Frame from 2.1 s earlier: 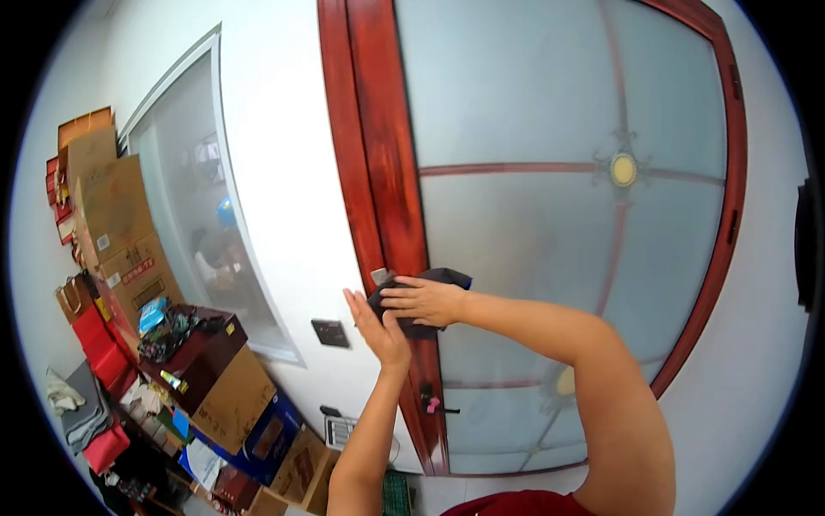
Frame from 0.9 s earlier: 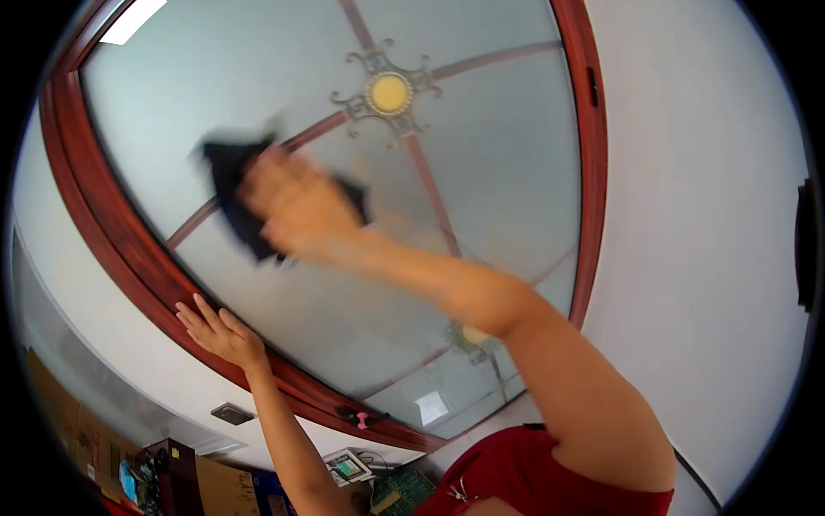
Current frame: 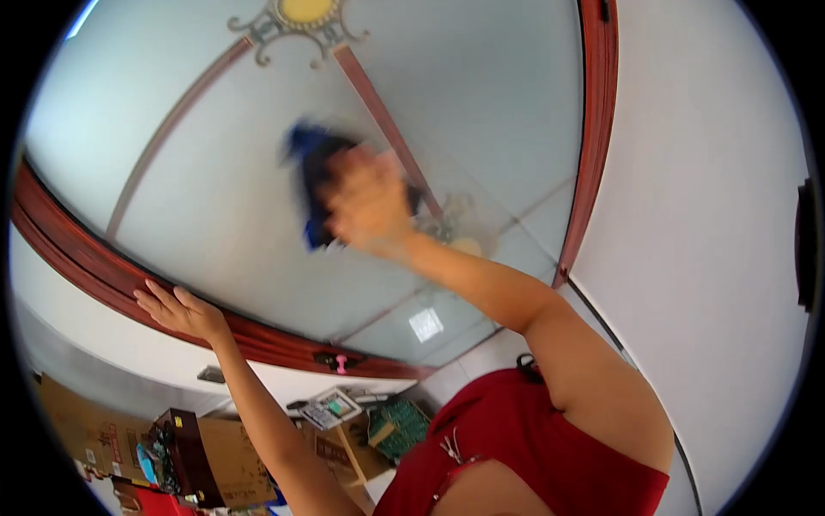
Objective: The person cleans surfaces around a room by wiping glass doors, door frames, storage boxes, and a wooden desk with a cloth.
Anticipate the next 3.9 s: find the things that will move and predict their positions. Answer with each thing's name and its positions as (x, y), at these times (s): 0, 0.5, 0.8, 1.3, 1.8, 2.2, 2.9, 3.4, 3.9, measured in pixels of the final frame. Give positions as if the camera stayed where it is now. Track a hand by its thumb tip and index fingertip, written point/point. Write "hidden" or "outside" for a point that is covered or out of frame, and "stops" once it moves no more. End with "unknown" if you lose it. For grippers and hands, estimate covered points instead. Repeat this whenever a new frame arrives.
dark cleaning cloth with blue trim: (335, 184) (511, 140) (465, 153) (451, 233) outside (197, 96) hidden hidden hidden
right hand: (331, 221)/(319, 178) (509, 155)/(509, 130) (436, 171)/(450, 155) (463, 241)/(448, 237) outside (230, 116)/(189, 115) unknown

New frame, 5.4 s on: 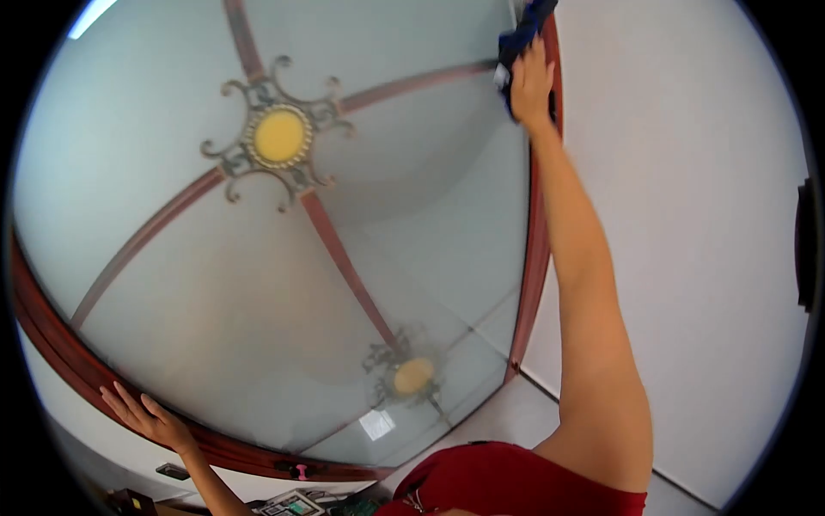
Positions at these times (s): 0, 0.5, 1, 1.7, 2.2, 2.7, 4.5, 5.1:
dark cleaning cloth with blue trim: (522, 58) (536, 217) (519, 290) (231, 409) (289, 468) (280, 479) (57, 390) (66, 358)
left hand: (136, 396)/(112, 380) (141, 394)/(115, 378) (140, 389)/(116, 376) (205, 458)/(181, 446) (320, 504)/(320, 497) (271, 486)/(254, 473) (45, 331)/(32, 313) (101, 364)/(70, 340)
right hand: (514, 63)/(521, 42) (526, 218)/(537, 209) (512, 288)/(525, 275) (246, 419)/(218, 413) (296, 458)/(283, 459) (268, 466)/(261, 479) (233, 382)/(199, 371) (231, 385)/(201, 373)

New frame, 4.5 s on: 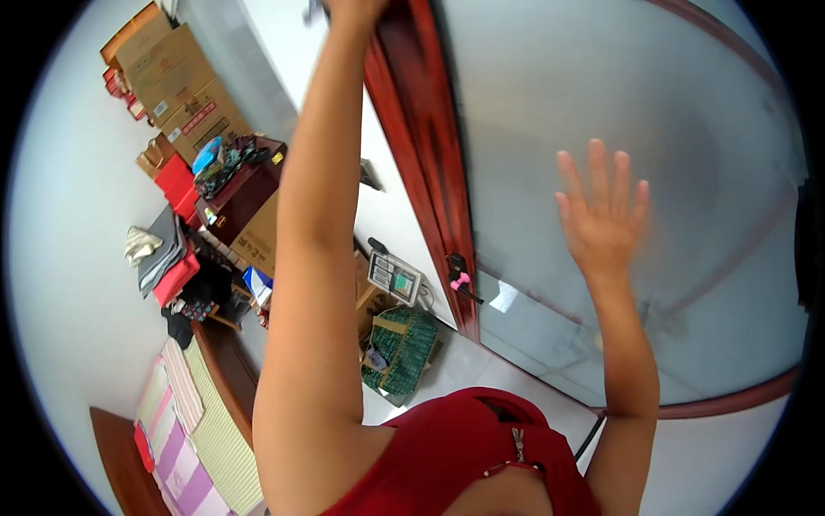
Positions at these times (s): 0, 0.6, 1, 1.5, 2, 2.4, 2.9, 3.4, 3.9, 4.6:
dark cleaning cloth with blue trim: (322, 8) outside (433, 111) (466, 208) (621, 348) (549, 299) (552, 336) (540, 337) (643, 365) (677, 406)
left hand: outside (436, 31)/outside unknown

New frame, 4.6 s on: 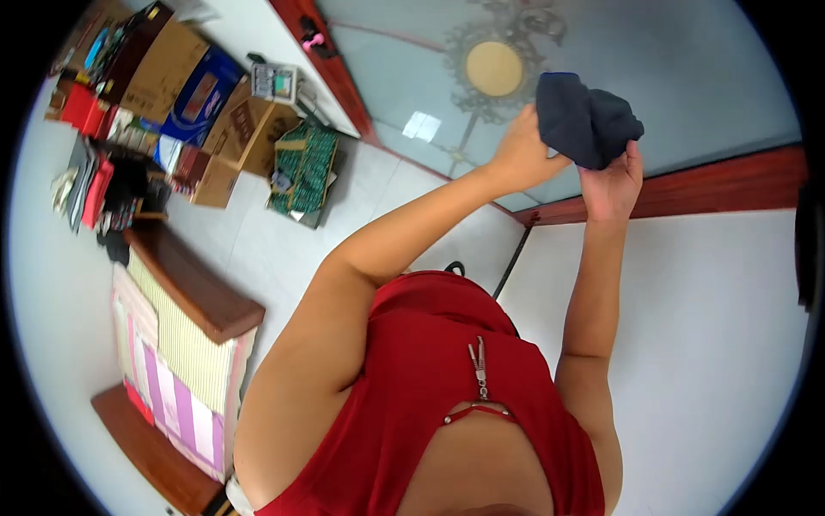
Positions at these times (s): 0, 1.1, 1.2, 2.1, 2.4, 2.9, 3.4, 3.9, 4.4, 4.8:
dark cleaning cloth with blue trim: (584, 121) (526, 49) (515, 4) (480, 41) (426, 110) (457, 108) (364, 91) (467, 153) (545, 174) (479, 150)
left hand: (574, 155)/(577, 123) (337, 180)/(337, 179) (350, 186)/(350, 184) (370, 76)/(348, 57) (378, 63)/(356, 50) (361, 74)/(350, 53) (334, 89)/(322, 73) (359, 69)/(336, 58) stops
right hand: (641, 144)/(620, 114) (509, 56)/(494, 33) (496, 14)/outside (472, 33)/(479, 9) (418, 110)/(409, 100) (450, 105)/(445, 91) (350, 93)/(347, 84) (460, 155)/(456, 147) (532, 165)/(550, 178) (457, 147)/(463, 135)

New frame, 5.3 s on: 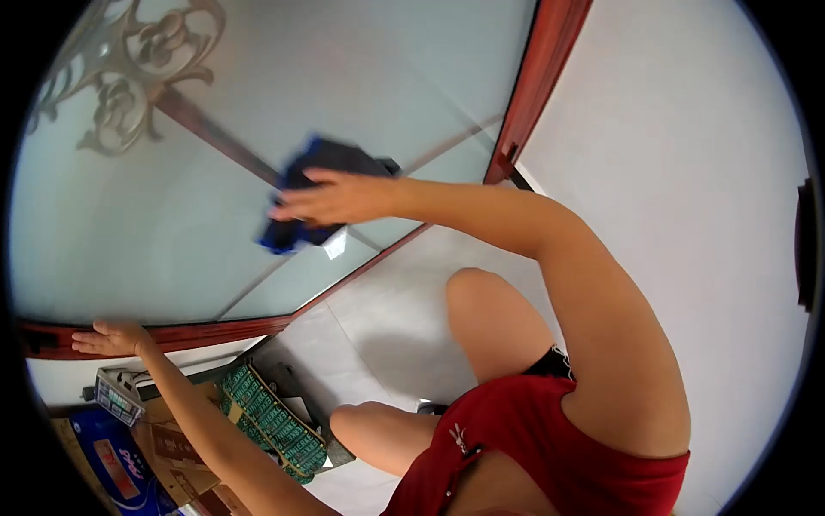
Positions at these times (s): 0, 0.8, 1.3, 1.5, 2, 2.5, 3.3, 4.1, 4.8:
dark cleaning cloth with blue trim: (322, 191) (564, 38) (471, 170) (442, 136) (214, 307) (401, 223) (246, 269) (273, 286) (297, 284)
small grey cloth: (264, 461) (264, 461) (264, 461) (264, 461) (264, 461) (264, 461) (264, 461) (259, 462) (264, 443)
left hand: (92, 320)/(74, 332) (92, 321)/(72, 333) (95, 318)/(75, 328) (94, 319)/(73, 329) (91, 323)/(70, 333) (93, 316)/(70, 339) (94, 312)/(70, 337) (267, 445)/(250, 452) (288, 430)/(273, 435)
right hand: (318, 223)/(295, 223) (540, 39)/(563, 23) (476, 145)/(468, 150) (419, 127)/(441, 115) (235, 306)/(217, 313) (418, 223)/(406, 223) (270, 273)/(248, 281) (291, 277)/(275, 291) (312, 280)/(305, 285)

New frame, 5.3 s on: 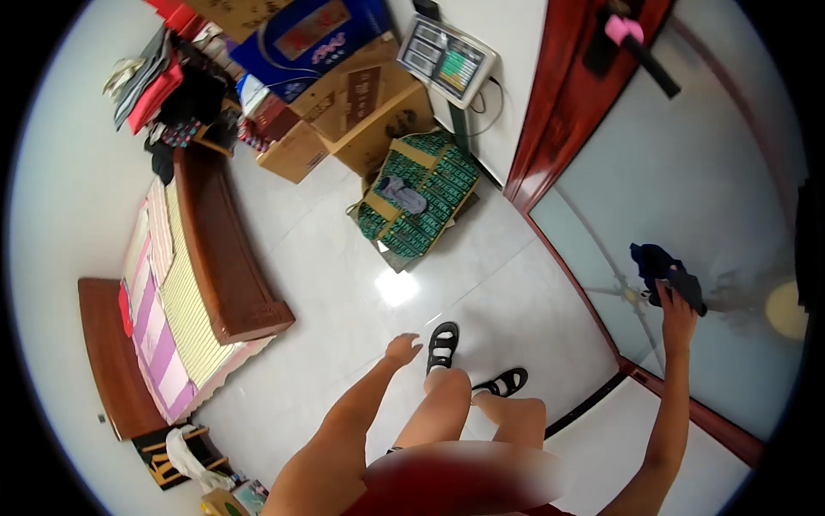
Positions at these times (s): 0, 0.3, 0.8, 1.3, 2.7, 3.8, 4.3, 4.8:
dark cleaning cloth with blue trim: (666, 276) (698, 243) (426, 354) (146, 139) (209, 16) (186, 146) (176, 81) (181, 88)
small yellow-green tube: hidden hidden outside outside hidden (220, 28) (175, 26) (175, 26)
left hand: (421, 346)/(417, 336) (361, 401)/(357, 391) (279, 418)/(281, 408) (181, 318)/(187, 309) unknown
right hand: (674, 300)/(665, 276) (701, 270)/(694, 250) (455, 368)/(452, 327) (139, 137)/(149, 99) (203, 19)/(216, 10) (180, 149)/(192, 140) (170, 86)/(182, 72) (178, 90)/(188, 77)

